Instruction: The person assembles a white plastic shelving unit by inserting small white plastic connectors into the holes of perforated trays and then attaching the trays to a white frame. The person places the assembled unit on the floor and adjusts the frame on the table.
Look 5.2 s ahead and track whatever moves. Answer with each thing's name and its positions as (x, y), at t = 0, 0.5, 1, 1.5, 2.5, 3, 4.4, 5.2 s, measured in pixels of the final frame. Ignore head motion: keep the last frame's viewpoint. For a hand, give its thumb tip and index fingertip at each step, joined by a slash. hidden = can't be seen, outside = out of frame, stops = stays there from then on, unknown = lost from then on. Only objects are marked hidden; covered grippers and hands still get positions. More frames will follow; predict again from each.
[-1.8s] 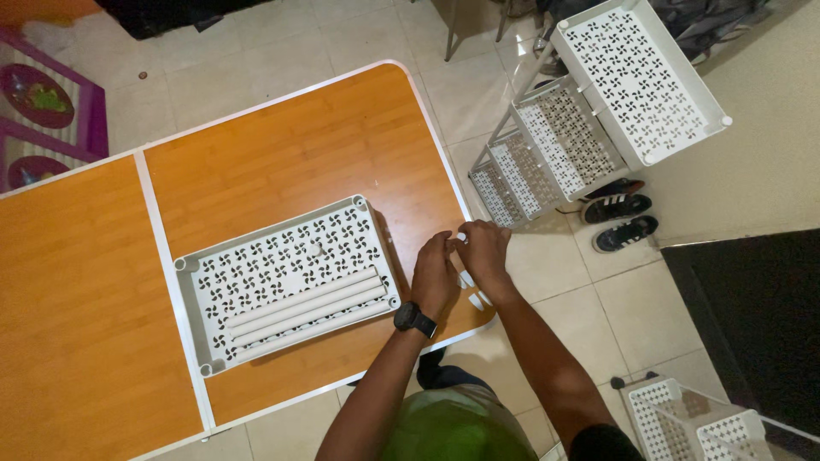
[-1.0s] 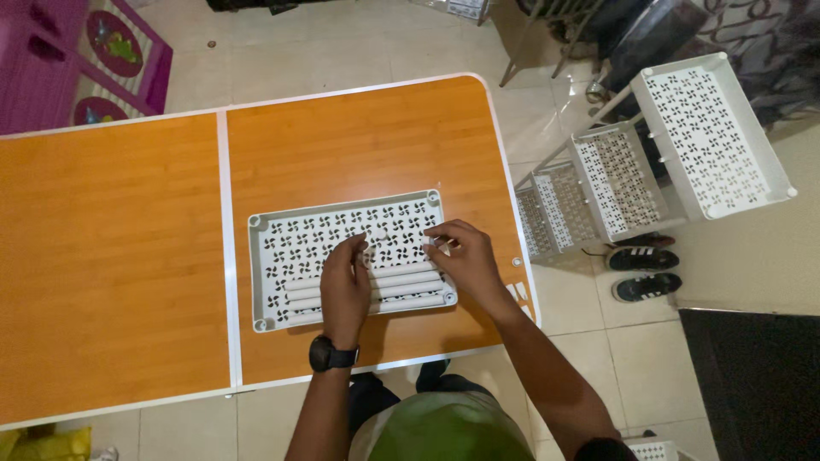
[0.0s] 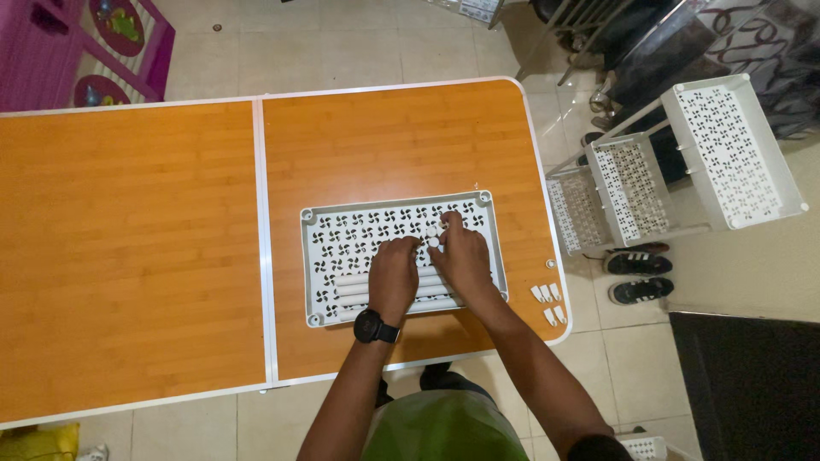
small round white cap: (550, 264) (550, 264) (550, 264) (553, 265) (504, 250) (445, 228) stops
left hand: (411, 253)/(417, 246) (457, 258)/(461, 246) (551, 286)/(560, 264) (532, 281)/(539, 258) (490, 264)/(493, 247) (412, 240)/(416, 227) (522, 289)/(526, 262) (549, 281)/(548, 278)
right hand: (430, 250)/(443, 220) (475, 255)/(499, 226) (573, 277)/(578, 265) (547, 269)/(550, 259) (505, 255)/(503, 242) (448, 236)/(446, 218) (540, 264)/(551, 244) (553, 302)/(560, 297)

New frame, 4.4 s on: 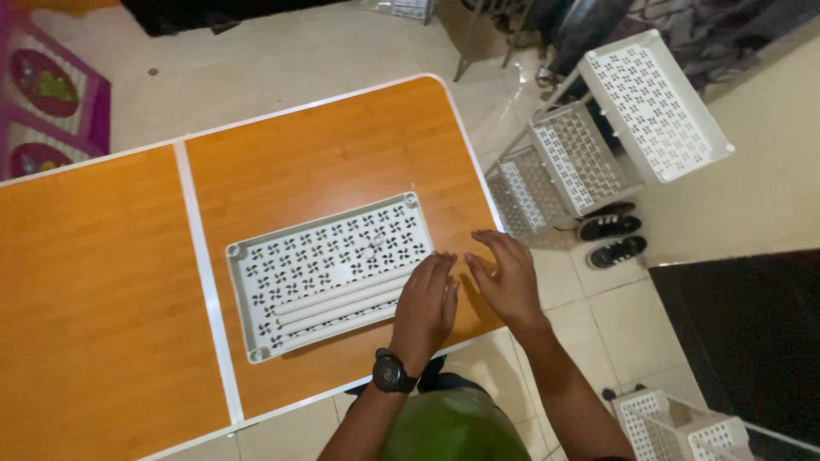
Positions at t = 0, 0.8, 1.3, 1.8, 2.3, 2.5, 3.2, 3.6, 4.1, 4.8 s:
white plastic hook clip: (493, 282) (493, 282) (498, 279) (474, 264) (333, 273) (330, 261) (331, 250) stops
left hand: (454, 285)/(453, 258) (497, 268)/(496, 265) (501, 273)/(503, 269) (475, 261)/(473, 248) (323, 273)/(326, 264) (322, 260)/(323, 250) (325, 250)/(326, 240) (316, 250)/(316, 234) (403, 283)/(407, 269) (479, 278)/(487, 268)
right hand: (470, 257)/(477, 235) (505, 288)/(511, 281) (506, 286)/(508, 285) (481, 284)/(487, 274) (338, 287)/(342, 279) (330, 275)/(334, 272) (330, 261)/(334, 258) (330, 266)/(336, 259) (410, 285)/(415, 275) (500, 296)/(504, 291)

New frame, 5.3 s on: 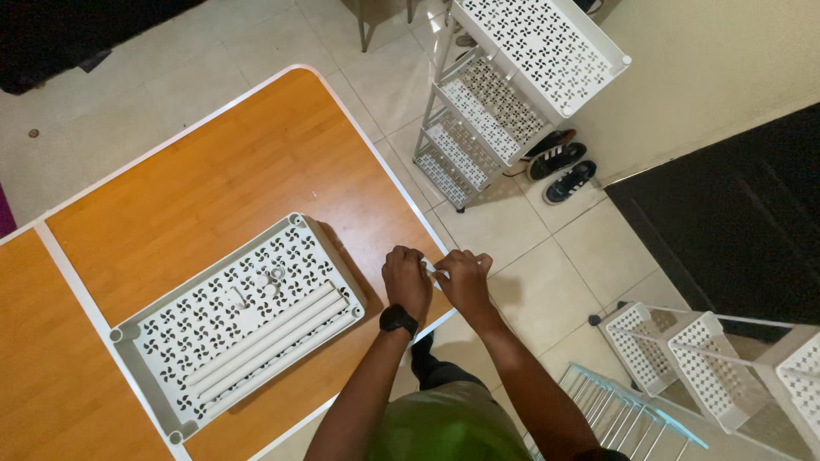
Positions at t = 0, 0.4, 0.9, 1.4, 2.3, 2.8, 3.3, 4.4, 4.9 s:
white plastic hook clip: (429, 269) (419, 264) (273, 328) (223, 334) (236, 309) (231, 309) hidden (222, 307) (222, 307)
left hand: (421, 263)/(422, 257) (414, 267)/(413, 254) (267, 339)/(265, 314) (217, 338)/(215, 326) (232, 310)/(225, 302) (225, 313)/(215, 303) (248, 318)/(243, 303) (411, 275)/(406, 260) (416, 273)/(413, 259)
right hand: (437, 274)/(437, 270) (428, 278)/(432, 274) (293, 349)/(288, 338) (230, 351)/(235, 346) (240, 323)/(244, 322) (239, 325)/(244, 323) (268, 325)/(272, 319) (427, 278)/(428, 269) (425, 277)/(425, 275)

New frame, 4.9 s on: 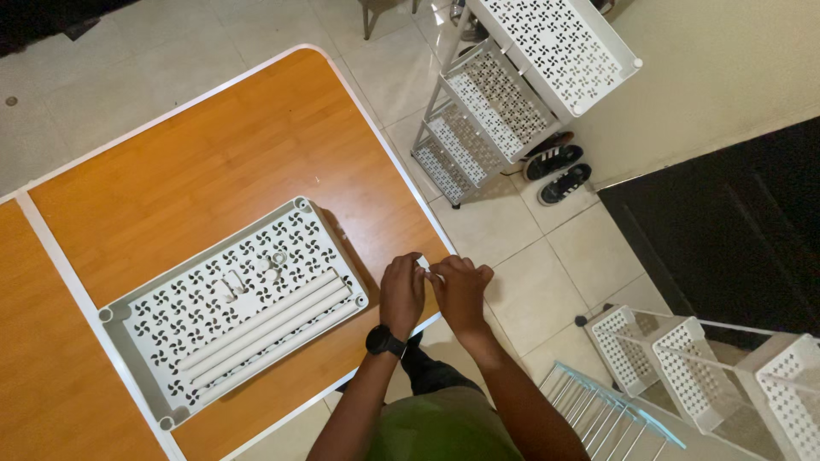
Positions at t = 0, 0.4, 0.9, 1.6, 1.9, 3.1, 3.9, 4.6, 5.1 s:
white plastic hook clip: (423, 264) (406, 284) (265, 343) (198, 313) (199, 308) hidden (201, 305) stops
white plastic hook clip: (441, 284) (441, 284) (441, 284) (441, 284) (441, 284) (441, 284) (441, 284) (437, 288) (400, 310)
left hand: (421, 270)/(419, 255) (405, 297)/(398, 273) (264, 354)/(252, 332) (199, 320)/(188, 306) (204, 315)/(194, 302) (227, 340)/(222, 324) (433, 299)/(432, 287) (434, 295)/(434, 279) (398, 323)/(392, 300)
right hand: (430, 274)/(430, 272) (417, 299)/(419, 293) (283, 357)/(283, 347) (207, 328)/(211, 326) (209, 325)/(213, 325) (257, 340)/(264, 335) (461, 311)/(466, 312) (444, 299)/(446, 292) (409, 323)/(414, 316)

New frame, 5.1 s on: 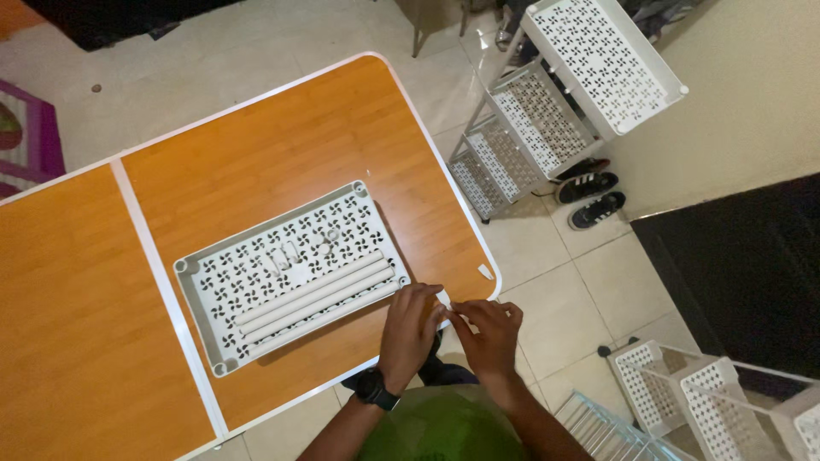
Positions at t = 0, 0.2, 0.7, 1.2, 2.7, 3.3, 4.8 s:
white plastic hook clip: (443, 298) (404, 306) (270, 307) (252, 284) hidden (252, 271) (252, 271)
white plastic hook clip: (486, 271) (486, 271) (486, 271) (486, 271) (486, 271) (486, 271) (472, 284)
left hand: (441, 309)/(437, 287) (398, 318)/(394, 296) (265, 318)/(257, 300) (241, 296)/(237, 281) (262, 299)/(255, 279) (447, 301)/(454, 292) (464, 289)/(467, 274)
right hand: (450, 312)/(455, 306) (412, 319)/(416, 314) (278, 323)/(282, 318) (252, 302)/(257, 306) (287, 307)/(293, 301) (455, 308)/(458, 304) (473, 298)/(482, 289)

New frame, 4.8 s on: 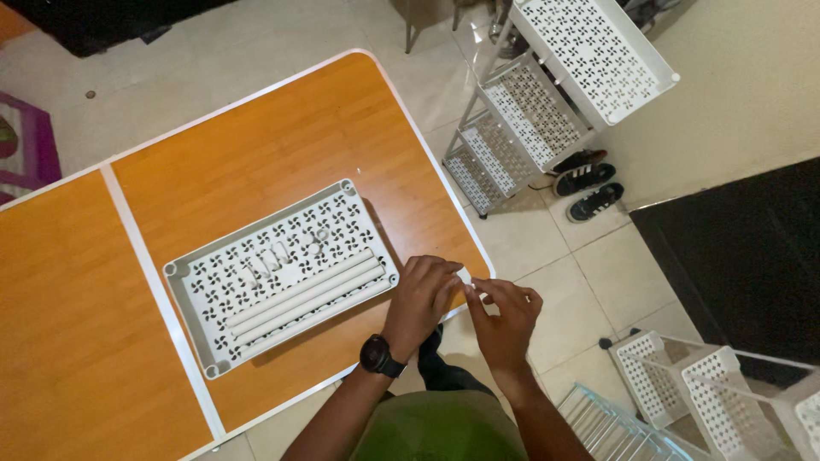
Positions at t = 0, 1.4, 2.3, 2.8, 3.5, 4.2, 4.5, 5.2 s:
white plastic hook clip: (464, 277) (238, 274) (243, 272) stops
left hand: (454, 282)/(457, 267) (215, 287)/(214, 275) (212, 288)/(208, 273) (132, 310)/(122, 295) (147, 334)/(154, 302) (234, 300)/(153, 269) (273, 311)/(181, 257) (302, 334)/(274, 297)
right hand: (465, 290)/(474, 281) (218, 291)/(228, 295) (211, 294)/(227, 289) (271, 288)/(282, 281) (428, 236)/(424, 223) (340, 205)/(365, 156) (296, 226)/(289, 155) (250, 219)/(266, 195)

